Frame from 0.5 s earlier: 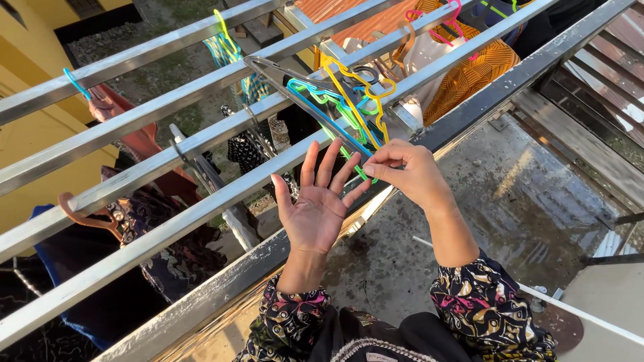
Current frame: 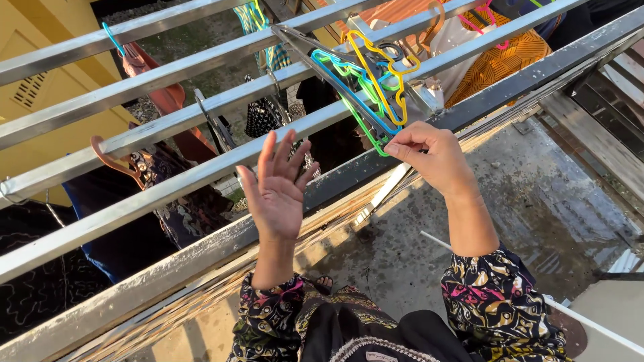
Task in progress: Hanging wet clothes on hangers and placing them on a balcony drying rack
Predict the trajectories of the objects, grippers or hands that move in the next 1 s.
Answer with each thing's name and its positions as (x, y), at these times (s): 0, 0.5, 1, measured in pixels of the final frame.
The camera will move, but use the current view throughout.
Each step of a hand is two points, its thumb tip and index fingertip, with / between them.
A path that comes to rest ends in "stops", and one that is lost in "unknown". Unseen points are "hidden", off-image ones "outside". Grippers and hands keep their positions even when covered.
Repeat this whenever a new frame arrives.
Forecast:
dark gray plastic hanger: (332, 78) (347, 111) (347, 111)
left hand: (234, 172)/(270, 134) (198, 218)/(231, 170) (204, 232)/(231, 267)
right hand: (389, 145)/(389, 147) (388, 178)/(391, 155) (437, 214)/(438, 210)

